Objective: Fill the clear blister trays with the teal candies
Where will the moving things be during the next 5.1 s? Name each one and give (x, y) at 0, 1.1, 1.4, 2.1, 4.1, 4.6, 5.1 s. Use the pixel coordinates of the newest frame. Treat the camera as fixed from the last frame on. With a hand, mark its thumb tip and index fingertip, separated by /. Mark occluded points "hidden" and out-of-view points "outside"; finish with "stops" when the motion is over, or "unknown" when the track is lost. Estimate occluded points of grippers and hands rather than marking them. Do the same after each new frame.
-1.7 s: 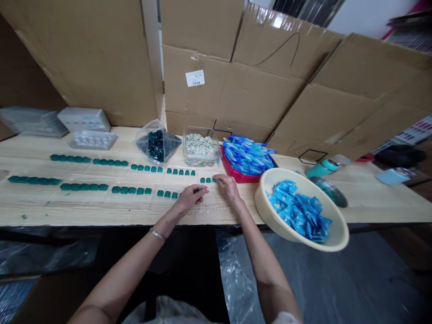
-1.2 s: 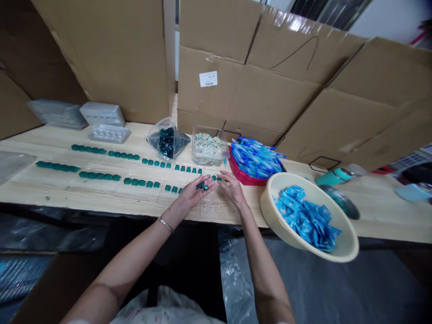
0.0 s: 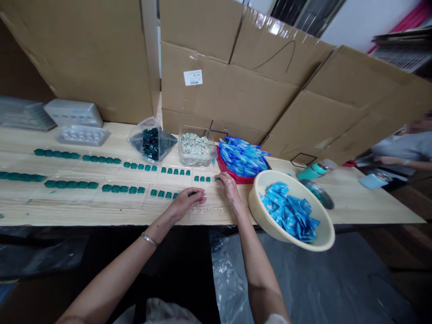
teal candy: hidden hidden hidden (203, 193) (219, 179) stops
teal candy: hidden hidden hidden hidden (193, 194) (201, 195) (216, 204)
left hand: (203, 193)/(203, 191) (196, 181)/(204, 182) (204, 188)/(207, 186) (208, 193)/(209, 189) (197, 178)/(204, 184) (196, 181)/(208, 186) (215, 211)/(217, 201)
right hand: (219, 180)/(214, 178) (204, 190)/(201, 183) (205, 192)/(201, 192) (215, 191)/(212, 192) (221, 179)/(218, 176) (202, 199)/(202, 194) (218, 210)/(217, 203)

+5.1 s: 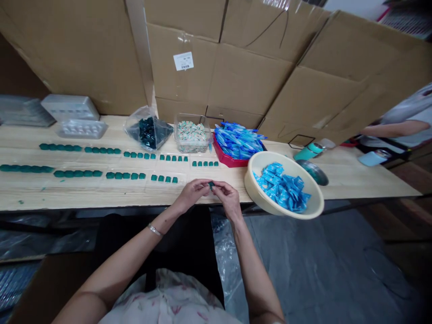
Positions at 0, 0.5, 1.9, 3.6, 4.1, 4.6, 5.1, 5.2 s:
teal candy: (211, 184) (205, 196) (181, 180) hidden hidden hidden hidden hidden
left hand: (211, 189)/(212, 181) (203, 198)/(200, 192) (176, 198)/(179, 195) (159, 176)/(160, 175) (148, 130)/(152, 129) (161, 141)/(156, 132) (153, 128)/(154, 129) (151, 123)/(150, 125)
right hand: (214, 188)/(213, 183) (208, 201)/(205, 197) (182, 181)/(178, 183) unknown

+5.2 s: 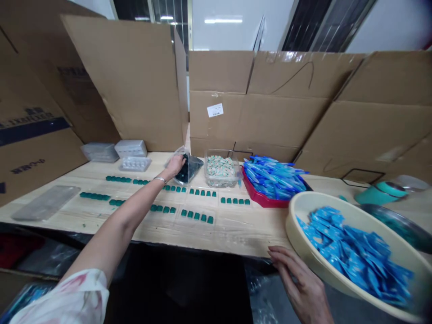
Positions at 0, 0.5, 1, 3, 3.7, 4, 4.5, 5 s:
handful of teal candies: (184, 157) (177, 168) (204, 226) (239, 245) (237, 264) (231, 235) (229, 232) (230, 246)
teal candy: hidden hidden hidden hidden (257, 235) (248, 229) (239, 229) (237, 239)
left hand: (186, 160)/(185, 161) (187, 160)/(189, 163) (219, 209)/(221, 212) (260, 226)/(253, 235) (255, 234)/(252, 241) (246, 233)/(241, 230) (238, 231)/(242, 233) (235, 240)/(237, 247)
right hand: (278, 264)/(270, 257) (244, 228)/(237, 224) (222, 210)/(221, 210) outside (263, 240)/(259, 241) (254, 235)/(249, 236) (245, 235)/(240, 236) (242, 246)/(238, 233)

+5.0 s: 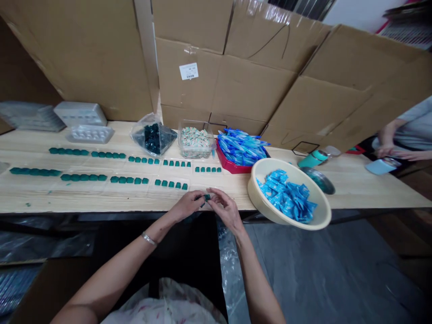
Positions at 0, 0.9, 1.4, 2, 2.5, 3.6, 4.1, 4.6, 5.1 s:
handful of teal candies: (202, 203) (187, 217) (180, 215) (173, 227) (181, 208) (188, 208) (189, 209) (183, 197) (185, 209)
teal candy: (207, 197) (201, 200) (191, 198) (192, 198) hidden hidden hidden hidden (191, 195)
left hand: (206, 198)/(207, 203) (193, 206)/(195, 209) (188, 211)/(192, 204) (184, 203)/(190, 202) (185, 184)/(192, 190) (200, 190)/(200, 188) (197, 192)/(200, 191) (197, 197)/(194, 197) (193, 209)/(194, 209)
right hand: (211, 202)/(209, 192) (203, 202)/(203, 199) (192, 198)/(189, 197) (193, 201)/(189, 195) (192, 193)/(191, 188) (205, 191)/(200, 189) (203, 193)/(199, 188) (208, 195)/(206, 191) (198, 198)/(196, 197)

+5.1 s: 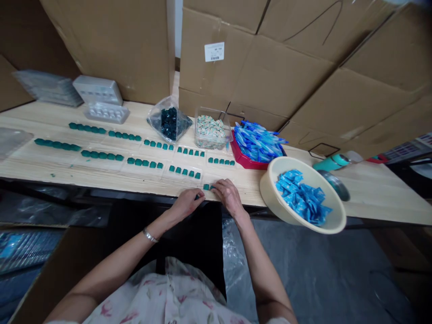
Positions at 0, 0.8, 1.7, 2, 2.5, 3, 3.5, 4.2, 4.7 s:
handful of teal candies: (197, 197) (201, 183) (202, 185) (200, 184) (198, 186) (179, 177) (211, 182) hidden hidden
teal candy: hidden hidden (215, 178) (216, 177) (213, 175) (244, 179) (223, 179) (219, 185) (218, 185)
left hand: (205, 198)/(206, 198) (203, 167)/(207, 171) (215, 168)/(211, 175) (210, 164)/(206, 170) (215, 168)/(213, 172) (197, 156)/(194, 158) (218, 182)/(222, 179) (209, 200)/(213, 194) (212, 201)/(214, 194)
right hand: (211, 189)/(208, 187) (206, 189)/(203, 181) (219, 178)/(219, 174) (224, 178)/(224, 175) (216, 175)/(214, 171) (248, 178)/(247, 177) (227, 183)/(226, 179) (220, 190)/(217, 186) (221, 190)/(215, 187)

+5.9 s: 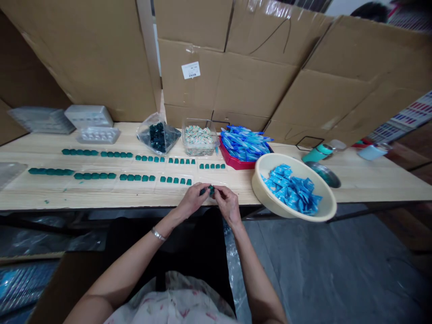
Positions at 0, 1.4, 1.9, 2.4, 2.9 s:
teal candy: hidden hidden (211, 187) (216, 189) (232, 194)
left hand: (210, 190)/(213, 187) (210, 190)/(212, 194) (211, 180)/(215, 192) (216, 190)/(220, 189) (219, 203)/(220, 203)
right hand: (215, 191)/(212, 187) (220, 195)/(215, 192) (212, 190)/(212, 185) (220, 190)/(219, 187) (234, 195)/(233, 192)

